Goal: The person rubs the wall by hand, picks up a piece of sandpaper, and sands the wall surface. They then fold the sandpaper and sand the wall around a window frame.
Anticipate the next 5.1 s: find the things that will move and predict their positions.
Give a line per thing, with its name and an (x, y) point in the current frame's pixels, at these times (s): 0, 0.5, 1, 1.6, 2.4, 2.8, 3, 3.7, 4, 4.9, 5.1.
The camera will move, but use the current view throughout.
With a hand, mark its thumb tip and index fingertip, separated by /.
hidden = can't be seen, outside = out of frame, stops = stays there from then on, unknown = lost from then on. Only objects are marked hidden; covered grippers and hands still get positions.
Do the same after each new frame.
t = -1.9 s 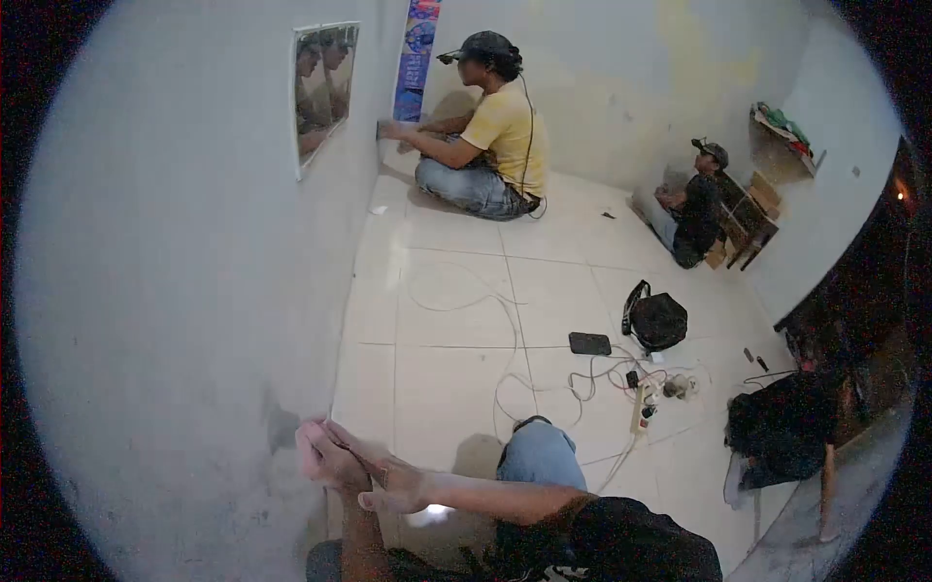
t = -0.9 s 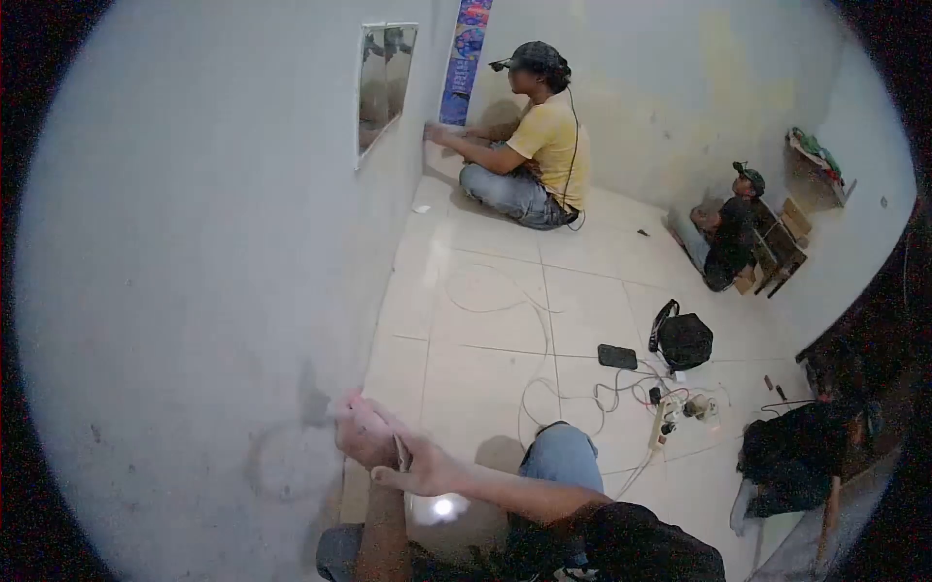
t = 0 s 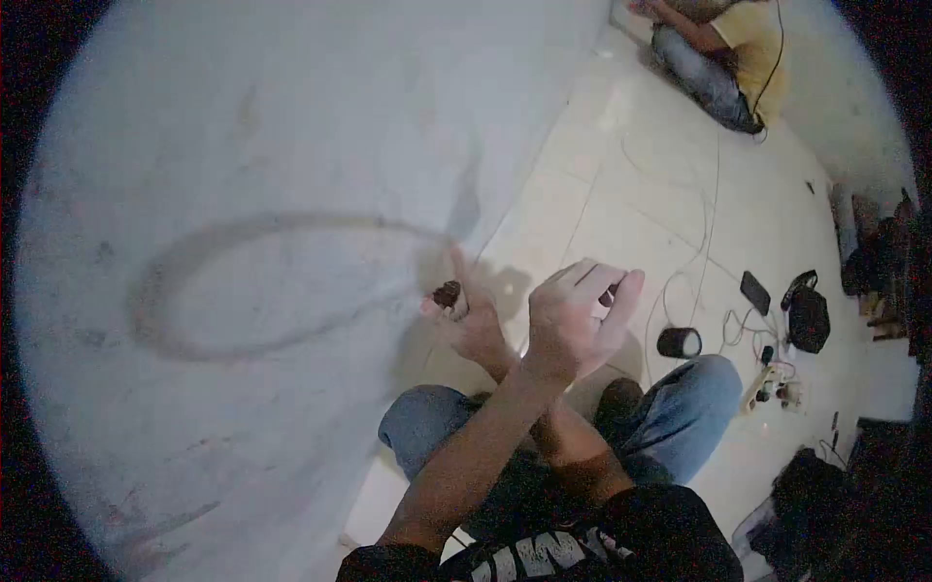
reddish-brown sandpaper piece: (447, 295) (437, 295) (438, 305) (426, 352) (405, 441) (450, 504) (448, 473) (358, 410) (274, 435) (307, 427) (300, 414)
left hand: (633, 279)/(623, 284) (637, 291)/(624, 295) (643, 295)/(628, 304) (587, 266)/(576, 261) (407, 445)/(379, 434) (460, 495)/(433, 488) (447, 453)/(420, 444) (365, 486)/(348, 474) (375, 504)/(351, 495) (427, 489)/(399, 482) (428, 487)/(400, 479)
right hand: (425, 307)/(456, 247) (419, 312)/(447, 249) (416, 317)/(438, 257) (502, 278)/(486, 261) (419, 402)/(388, 390) (461, 479)/(378, 490) (475, 465)/(409, 457) (344, 383)/(352, 377) (237, 423)/(250, 394) (266, 404)/(278, 389) (258, 390)/(272, 379)

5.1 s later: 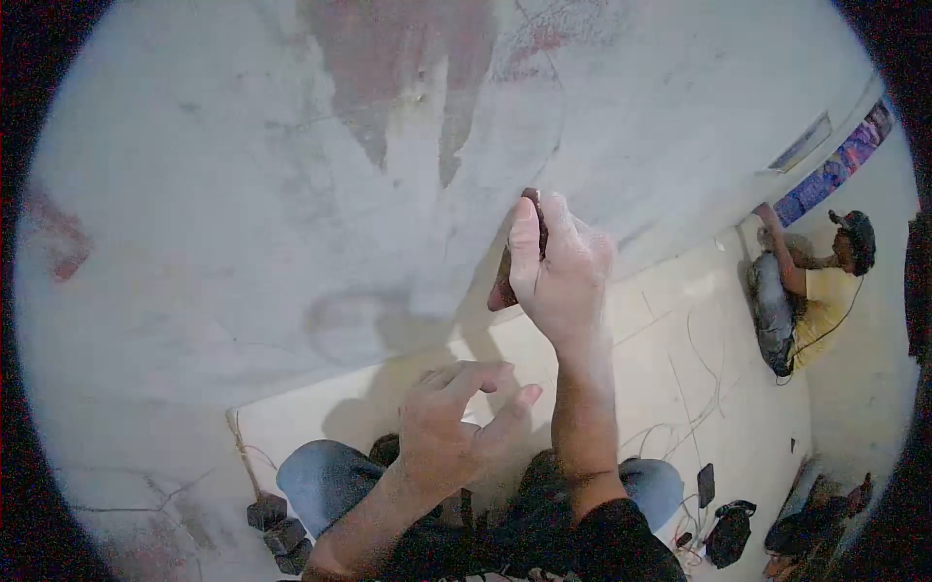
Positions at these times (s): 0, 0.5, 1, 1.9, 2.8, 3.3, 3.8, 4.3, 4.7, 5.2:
reddish-brown sandpaper piece: (514, 252) (561, 236) (549, 259) (518, 223) (522, 236) (515, 228) (538, 231) (660, 266) (619, 317) (760, 311)
left hand: (529, 395)/(503, 376) (544, 398)/(516, 380) (528, 427)/(499, 409) (533, 383)/(501, 364) (534, 383)/(504, 366) (525, 382)/(489, 366) (537, 387)/(507, 368) (532, 377)/(509, 345) (562, 347)/(524, 248) (651, 326)/(622, 237)
right hand: (520, 205)/(522, 212) (566, 186)/(570, 185) (537, 214)/(559, 231) (510, 174)/(523, 186) (510, 183)/(527, 200) (503, 178)/(519, 186) (524, 176)/(540, 196) (611, 246)/(646, 237) (585, 340)/(627, 299) (739, 324)/(770, 309)

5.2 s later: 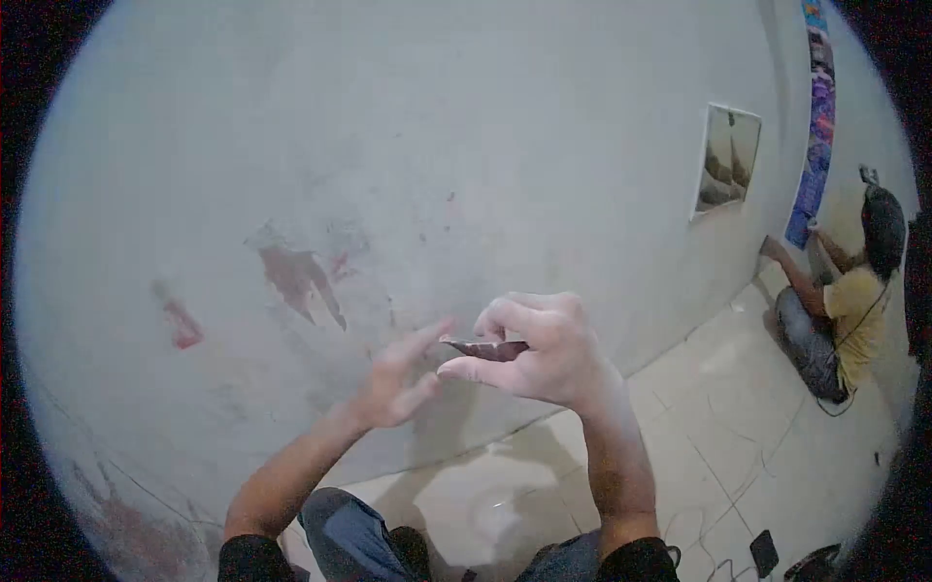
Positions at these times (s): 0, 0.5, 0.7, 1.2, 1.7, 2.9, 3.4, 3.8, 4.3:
reddish-brown sandpaper piece: (488, 349) (520, 341) (523, 315) (440, 284) (469, 288) (383, 295) (378, 296) (408, 265) (460, 278)
left hand: (443, 382)/(454, 336) (499, 329)/(521, 327) (468, 247)/(472, 293) (309, 217)/(359, 237) (394, 218)/(455, 231) (342, 224)/(385, 236) (329, 222)/(370, 240) (351, 206)/(392, 239) (423, 235)/(457, 264)
right hand: (456, 361)/(508, 346) (515, 297)/(574, 322) (512, 331)/(549, 323) (424, 396)/(417, 275) (468, 336)/(473, 258) (376, 322)/(371, 254) (374, 327)/(363, 256) (406, 324)/(412, 300) (459, 328)/(468, 318)

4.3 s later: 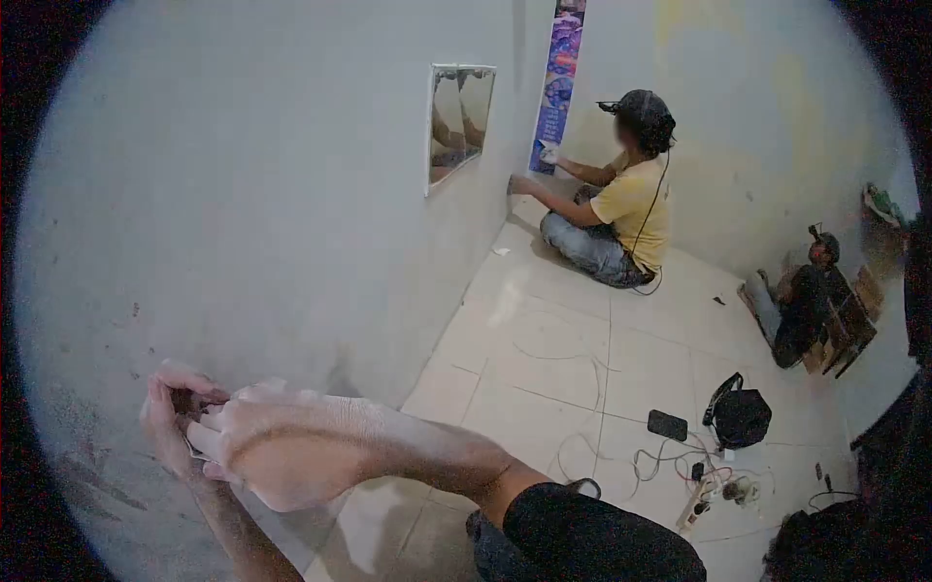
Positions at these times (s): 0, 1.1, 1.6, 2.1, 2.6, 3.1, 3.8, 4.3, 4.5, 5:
reddish-brown sandpaper piece: (200, 418) (197, 426) (189, 417) (190, 418) (187, 430) (188, 429) (187, 429) (187, 431) (190, 451) (189, 474)
left hand: (144, 378)/(193, 390) (147, 394)/(195, 397) (140, 377)/(191, 386) (144, 376)/(195, 385) (142, 372)/(191, 387) (141, 374)/(191, 386) (137, 376)/(189, 389) (139, 374)/(191, 392) (135, 376)/(188, 393) (125, 385)/(170, 412)
right hand: (233, 477)/(235, 456) (217, 480)/(229, 461) (206, 469)/(215, 449) (210, 473)/(217, 452) (199, 475)/(205, 458) (201, 478)/(209, 461) (201, 480)/(209, 461) (202, 479)/(204, 459) (192, 481)/(205, 465) (188, 498)/(195, 478)

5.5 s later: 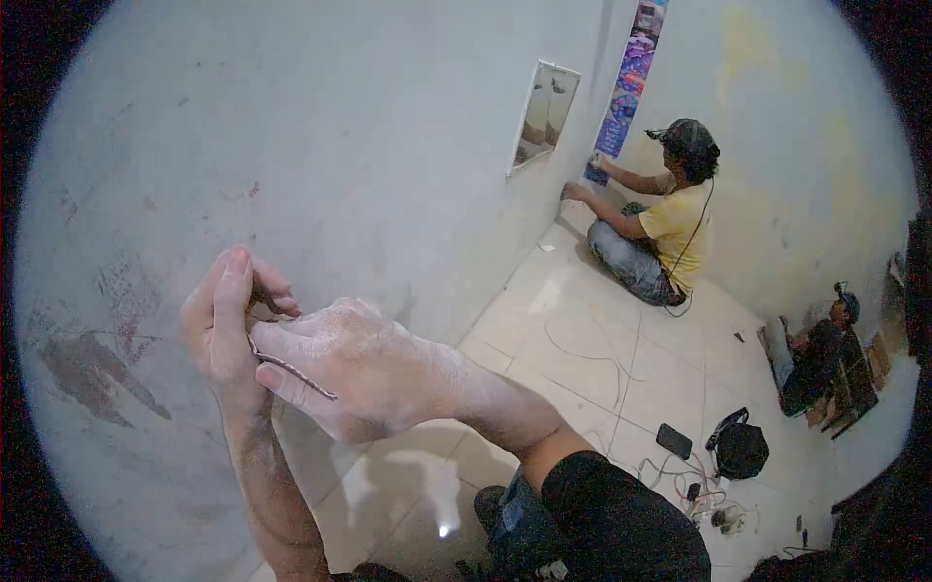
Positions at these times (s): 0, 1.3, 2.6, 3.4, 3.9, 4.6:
reddish-brown sandpaper piece: (277, 356) (255, 227) (387, 86) (345, 173) (353, 152) (330, 220)
left hand: (231, 248)/(268, 288) (76, 286)/(107, 285) (64, 355)/(108, 356) (140, 351)/(165, 352) (156, 341)/(180, 348) (176, 348)/(185, 338)
right hand: (267, 380)/(279, 362) (262, 265)/(258, 186) (372, 102)/(412, 53) (334, 177)/(363, 123) (329, 184)/(366, 126) (319, 260)/(348, 193)

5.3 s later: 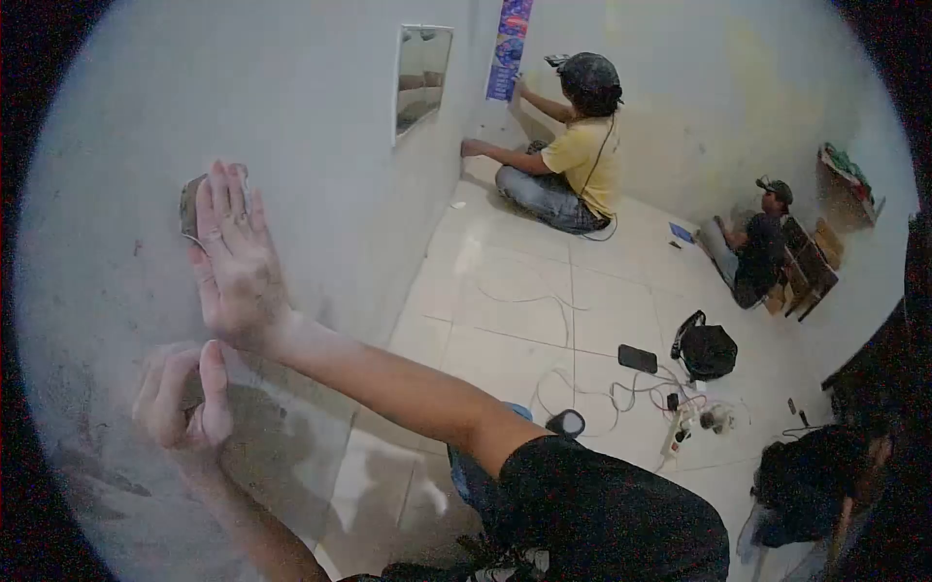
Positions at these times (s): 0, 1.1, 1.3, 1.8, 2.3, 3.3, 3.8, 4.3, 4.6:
reddish-brown sandpaper piece: (200, 207) (208, 198) (207, 199) (209, 199) (208, 199) (211, 197) (213, 193) (216, 211) (215, 215)
left hand: (202, 343)/(204, 356) (207, 329)/(205, 342) (207, 330)/(204, 343) (207, 325)/(204, 341) (207, 326)/(204, 343) (206, 323)/(200, 337) (204, 321)/(201, 339) (215, 348)/(208, 370) (209, 356)/(199, 381)

